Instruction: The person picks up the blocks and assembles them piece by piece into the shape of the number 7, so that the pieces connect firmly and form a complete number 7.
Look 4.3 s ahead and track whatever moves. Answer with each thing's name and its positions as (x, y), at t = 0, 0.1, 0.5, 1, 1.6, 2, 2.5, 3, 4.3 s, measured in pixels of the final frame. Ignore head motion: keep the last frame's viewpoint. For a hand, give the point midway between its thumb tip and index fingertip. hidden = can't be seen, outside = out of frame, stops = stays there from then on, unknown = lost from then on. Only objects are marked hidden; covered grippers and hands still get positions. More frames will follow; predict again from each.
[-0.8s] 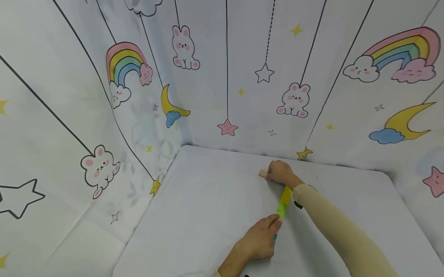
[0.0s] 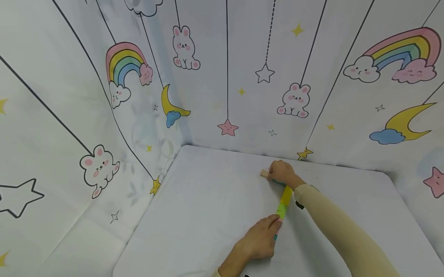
right hand: (271, 178) (272, 177) (272, 178) (272, 178) (274, 175) (287, 175) (295, 179) stops

